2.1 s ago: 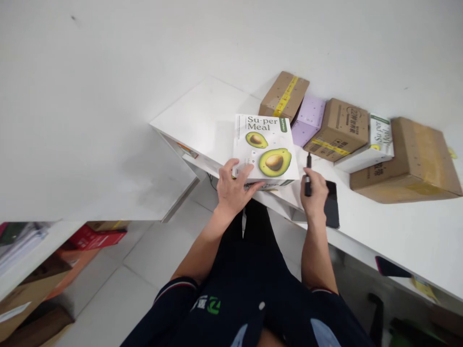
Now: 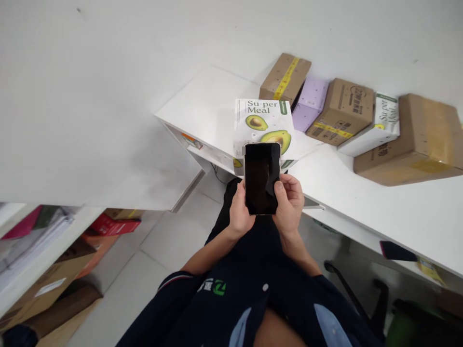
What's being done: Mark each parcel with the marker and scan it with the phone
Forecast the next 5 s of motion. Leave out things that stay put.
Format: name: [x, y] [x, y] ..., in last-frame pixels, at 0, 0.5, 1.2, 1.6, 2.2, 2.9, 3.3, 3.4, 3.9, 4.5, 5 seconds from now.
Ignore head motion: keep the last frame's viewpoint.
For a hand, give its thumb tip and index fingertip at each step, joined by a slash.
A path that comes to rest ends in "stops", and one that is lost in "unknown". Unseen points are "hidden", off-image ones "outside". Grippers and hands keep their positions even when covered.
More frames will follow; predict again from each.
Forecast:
white Super Meal avocado box: [263, 130] [263, 130] [263, 130] [263, 130] [263, 130] [260, 131] [214, 109] [210, 102] [203, 57] [207, 52] [205, 59]
black smartphone: [262, 178] [262, 176] [258, 176] [258, 175] [298, 176] [336, 187] [337, 186] [337, 184] [343, 187] stops
left hand: [240, 182]/[256, 173] [242, 179]/[254, 176] [237, 179]/[249, 176] [239, 178]/[250, 177] [268, 198]/[292, 177] [296, 164]/[289, 148] [244, 140]/[235, 125] [237, 130]/[227, 114] [226, 72]/[213, 59] [234, 67]/[203, 46] [289, 114]/[272, 86]
right hand: [278, 182]/[278, 178] [277, 181]/[278, 178] [271, 182]/[275, 176] [271, 182]/[275, 176] [272, 205]/[300, 176] [322, 194]/[351, 187] [325, 192]/[342, 187] [325, 190]/[343, 185] [316, 182]/[317, 180] stops

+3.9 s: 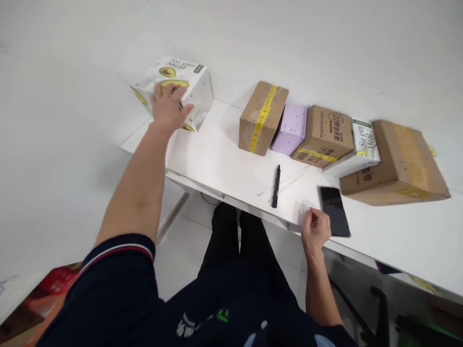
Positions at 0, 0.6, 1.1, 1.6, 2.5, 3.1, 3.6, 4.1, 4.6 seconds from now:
black marker pen: [276, 186] [276, 186] [276, 186] [276, 186] [300, 193] [303, 201] [305, 202] [332, 214] [334, 209]
long cardboard box with yellow tape stripe: [263, 118] [263, 118] [272, 116] [267, 139] [249, 217] [265, 202] [258, 209] [259, 208] [269, 220]
left hand: [202, 104]/[187, 89] [211, 96]/[176, 75] [274, 141]/[254, 115] unknown
right hand: [310, 212]/[310, 210] [311, 212]/[308, 210] [312, 213]/[308, 210] [311, 213]/[309, 210] [298, 193]/[295, 182] [300, 198]/[294, 189] [302, 200]/[296, 193] [324, 209]/[328, 194] [311, 201]/[329, 189]

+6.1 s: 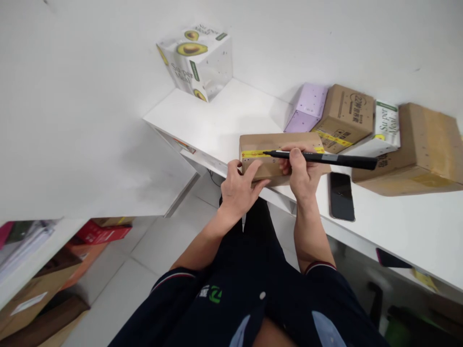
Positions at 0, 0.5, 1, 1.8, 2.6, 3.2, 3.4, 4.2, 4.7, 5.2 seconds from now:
black marker pen: [322, 158] [315, 158] [314, 159] [331, 184] [299, 182] stops
black smartphone: [341, 197] [341, 197] [341, 197] [341, 197] [341, 191] [351, 207] [326, 214] [263, 216] [262, 214] [261, 208]
left hand: [268, 180]/[256, 163] [267, 179]/[256, 164] [267, 179]/[256, 164] [261, 167]/[250, 150] [258, 171]/[249, 150] [242, 184]/[241, 173] [269, 212]/[278, 194] [243, 207]/[258, 195] [243, 200]/[255, 190] [240, 198]/[251, 189]
right hand: [295, 149]/[283, 153] [283, 153]/[278, 157] [283, 153]/[277, 157] [327, 174]/[329, 165] [319, 191]/[348, 180] [344, 199]/[365, 195] [316, 208]/[338, 189] [282, 206]/[283, 200] [280, 204]/[282, 196] [276, 204]/[280, 195]

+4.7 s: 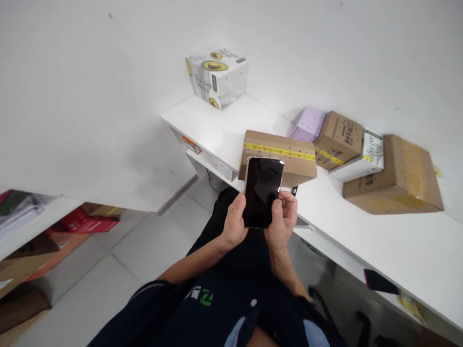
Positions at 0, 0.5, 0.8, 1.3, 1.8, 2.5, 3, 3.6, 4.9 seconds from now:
black smartphone: [263, 193] [262, 190] [262, 189] [272, 187] [301, 195] [322, 200] [323, 200] [322, 199] [323, 204]
long cardboard box with yellow tape stripe: [279, 157] [279, 157] [279, 157] [279, 157] [279, 157] [248, 120] [245, 88] stops
small lilac box: [308, 124] [308, 124] [308, 124] [308, 124] [308, 124] [308, 124] [308, 124] [314, 121] [269, 161]
left hand: [243, 193]/[255, 187] [241, 191]/[251, 186] [241, 190]/[252, 186] [244, 201]/[266, 184] [247, 182]/[241, 135] [246, 144]/[228, 114] [251, 89]/[235, 82] [307, 143]/[313, 127] [252, 176]/[244, 146]
right hand: [276, 200]/[279, 195] [273, 199]/[277, 193] [273, 199]/[278, 193] [254, 212]/[280, 186] unknown

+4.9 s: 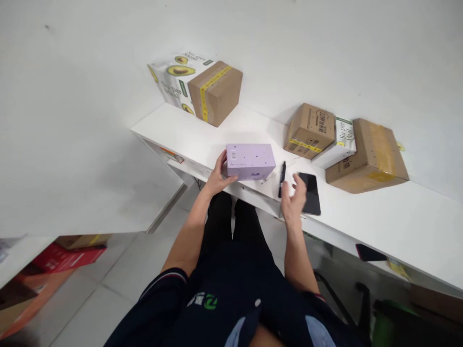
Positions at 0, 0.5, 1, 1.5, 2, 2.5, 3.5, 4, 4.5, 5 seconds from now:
black smartphone: [310, 194] [310, 194] [310, 194] [310, 194] [310, 194] [308, 191] [312, 191] [282, 192] [238, 199] [240, 207]
small lilac box: [250, 161] [242, 165] [244, 167] [251, 167] [254, 165] [255, 163] [261, 163] stops
left hand: [237, 178]/[225, 149] [222, 159]/[229, 166] [220, 179]/[225, 168] [225, 176]/[227, 161] [232, 169]/[228, 158] [235, 168]/[232, 158] [242, 168]/[238, 157] [255, 197]/[260, 188] [222, 194]/[251, 192] [227, 196]/[250, 198]
right hand: [286, 184]/[293, 175] [262, 177]/[266, 166] [253, 191]/[261, 178] [263, 188]/[273, 170] [263, 188]/[273, 171] [305, 193]/[320, 184] [304, 200]/[325, 193] [277, 211]/[290, 189] [243, 220]/[256, 196] [256, 207]/[249, 207]

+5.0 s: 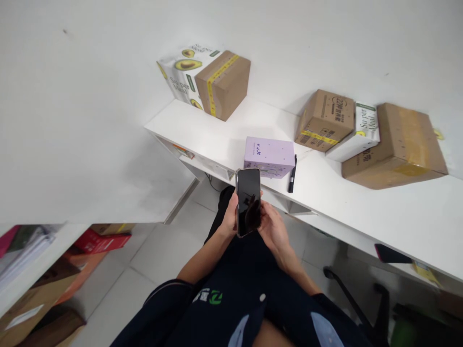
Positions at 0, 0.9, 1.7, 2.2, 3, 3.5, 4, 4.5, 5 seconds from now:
black smartphone: [248, 201] [261, 189] [263, 186] [267, 185] [296, 196] [326, 197] [331, 195] stops
small lilac box: [269, 156] [269, 156] [269, 156] [269, 156] [269, 156] [269, 155] [256, 125] [251, 90] [253, 92]
left hand: [234, 190]/[258, 193] [244, 192]/[253, 190] [246, 190]/[256, 188] unknown
right hand: [264, 202]/[256, 201] [278, 193]/[274, 196] [270, 194]/[277, 187] [271, 194]/[281, 187] [286, 206]/[302, 190] [315, 203]/[338, 197] [317, 196]/[320, 192] [305, 191]/[302, 189] [306, 191]/[302, 190]

